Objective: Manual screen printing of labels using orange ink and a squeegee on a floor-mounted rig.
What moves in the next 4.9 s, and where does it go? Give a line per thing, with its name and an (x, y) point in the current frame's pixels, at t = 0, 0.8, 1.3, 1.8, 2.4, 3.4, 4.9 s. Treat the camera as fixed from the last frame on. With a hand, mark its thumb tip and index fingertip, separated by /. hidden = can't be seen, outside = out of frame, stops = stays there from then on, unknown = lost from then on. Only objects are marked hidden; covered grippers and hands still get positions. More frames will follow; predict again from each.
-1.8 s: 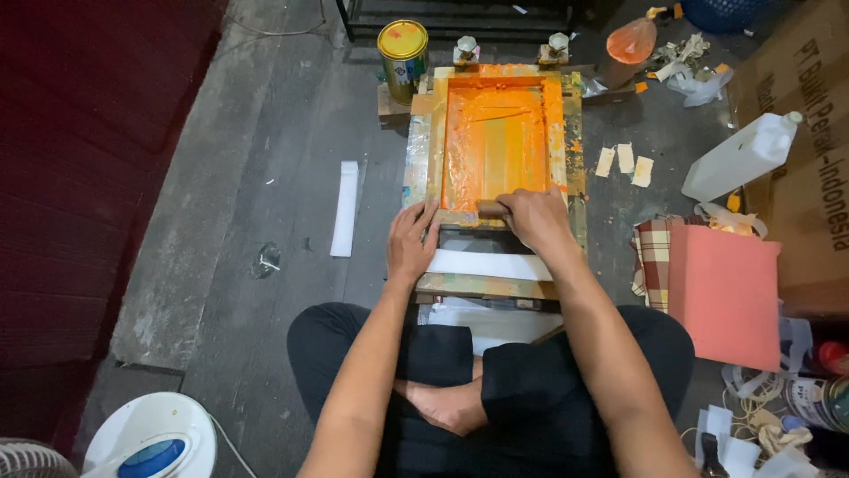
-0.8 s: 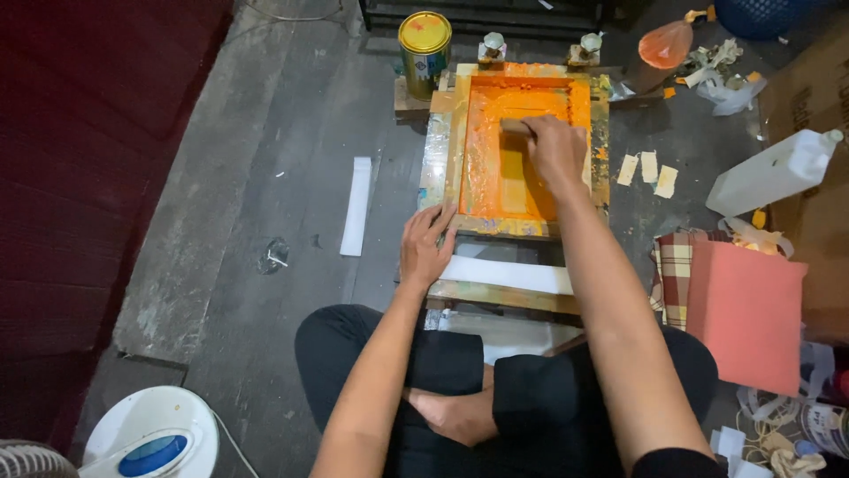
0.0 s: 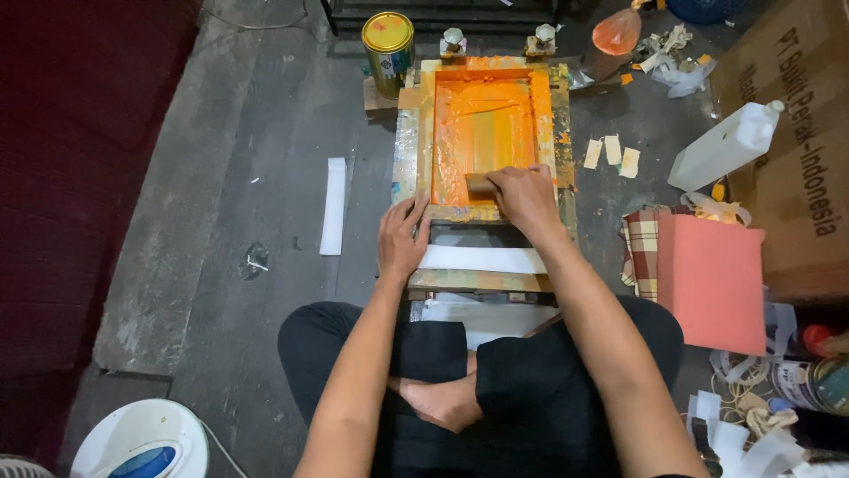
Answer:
wooden squeegee: (494, 183) (498, 199) (495, 115) (494, 148) (501, 202) (496, 137) (498, 202)
right hand: (497, 189)/(494, 192) (504, 205)/(495, 202) (496, 121)/(486, 116) (493, 149)/(491, 157) (507, 206)/(495, 207) (496, 141)/(487, 137) (506, 209)/(496, 207)

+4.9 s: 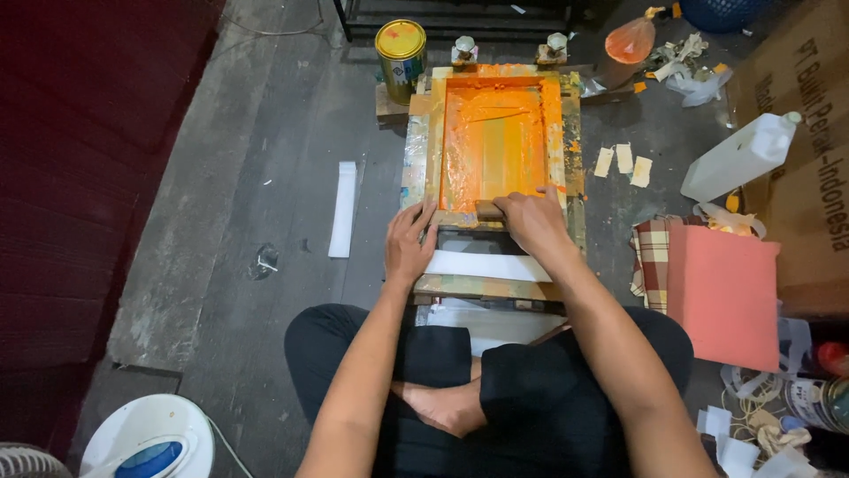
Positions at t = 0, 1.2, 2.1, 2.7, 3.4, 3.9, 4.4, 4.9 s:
wooden squeegee: (503, 208) (499, 164) (504, 210) (502, 151) (499, 170) (502, 212) (502, 208) (497, 129)
right hand: (511, 216)/(500, 214) (497, 170)/(496, 171) (510, 212)/(498, 208) (503, 162)/(496, 154) (499, 179)/(494, 173) (507, 219)/(502, 219) (509, 216)/(500, 208) (500, 141)/(496, 126)

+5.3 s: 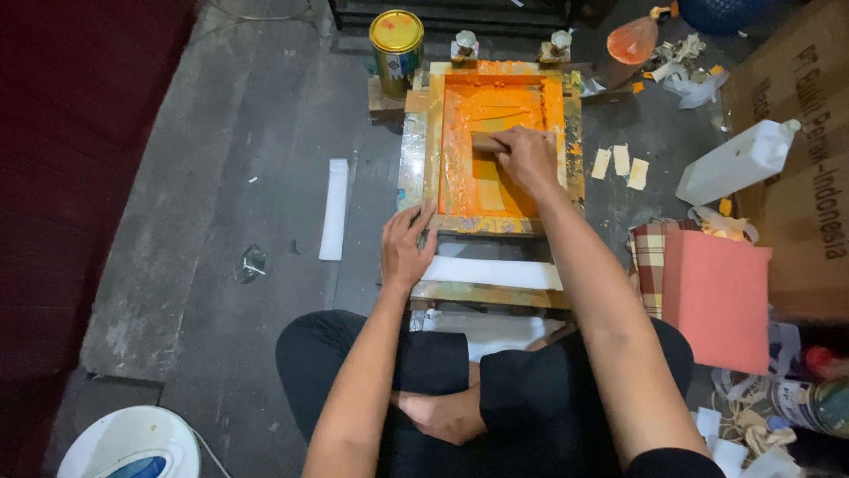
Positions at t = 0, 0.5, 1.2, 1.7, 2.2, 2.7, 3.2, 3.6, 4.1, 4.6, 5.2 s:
wooden squeegee: (499, 143) (509, 213) (531, 226) (586, 193) (594, 199) (673, 209) stops
orange-inked wooden screen frame: (495, 146) (495, 146) (495, 146) (495, 146) (495, 146) (495, 146) (495, 147) (497, 148) (502, 125) (502, 118) (504, 118)
left hand: (434, 230)/(435, 203) (434, 233)/(435, 206) (437, 233)/(437, 208) (438, 232)/(438, 207) (437, 232)/(438, 206) (439, 231)/(436, 204) (439, 233)/(441, 212) (440, 231)/(443, 213) (440, 201)/(441, 180) (443, 189)/(446, 168) (444, 184)/(446, 162)
right hand: (499, 156)/(490, 140) (504, 206)/(496, 189) (508, 215)/(502, 203) (555, 177)/(567, 169) (565, 168)/(587, 167) (593, 211)/(572, 205) (557, 223)/(541, 211) (503, 272)/(501, 273) (499, 266)/(496, 249) (487, 242)/(485, 224) (489, 245)/(487, 222)

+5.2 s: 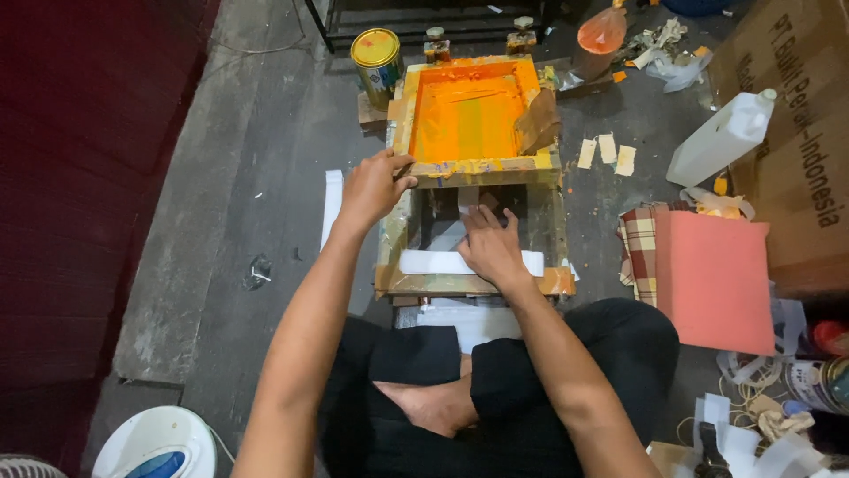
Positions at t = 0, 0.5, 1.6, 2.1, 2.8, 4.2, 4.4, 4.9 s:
orange-inked wooden screen frame: (471, 116) (471, 124) (469, 149) stops
translucent white label strip: (468, 203) (450, 230) (438, 272) (422, 257) (333, 245) (339, 234) (339, 235) (331, 224)
left hand: (411, 181)/(413, 160) (413, 196)/(412, 177) (419, 231)/(420, 213) (398, 237)/(394, 230) (321, 256)/(331, 260) (324, 263)/(320, 272) (326, 263)/(322, 273) (320, 249)/(311, 256)
right hand: (465, 239)/(464, 218) (468, 255)/(464, 256) (452, 283)/(442, 266) (436, 272)/(429, 266) (334, 271)/(343, 248) (345, 205)/(346, 200) (342, 204)/(346, 199) (337, 233)/(331, 217)

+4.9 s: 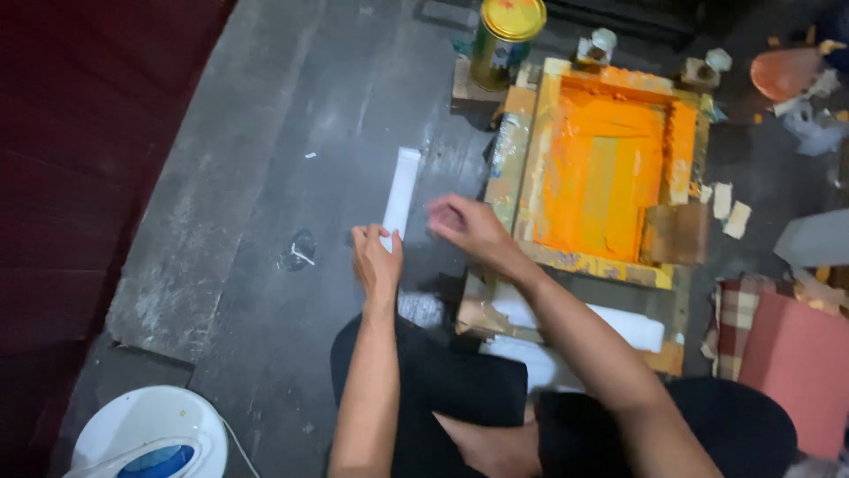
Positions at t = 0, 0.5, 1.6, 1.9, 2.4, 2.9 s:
orange-inked wooden screen frame: (609, 173) (609, 173) (609, 173) (609, 173) (609, 173) (607, 141)
translucent white label strip: (401, 199) (393, 184) stops
translucent white label strip: hidden (594, 304) (619, 312) (651, 317) (692, 308) (790, 302)
left hand: (396, 236)/(385, 242) (544, 318)/(545, 280) (550, 306)/(554, 275) (555, 311)/(563, 272) (661, 264)/(653, 267) (529, 246)/(533, 220)
right hand: (435, 232)/(429, 210) (661, 307)/(657, 287) (656, 297)/(653, 297) (681, 292)/(680, 285) (667, 290)/(705, 262) (741, 279)/(759, 262)

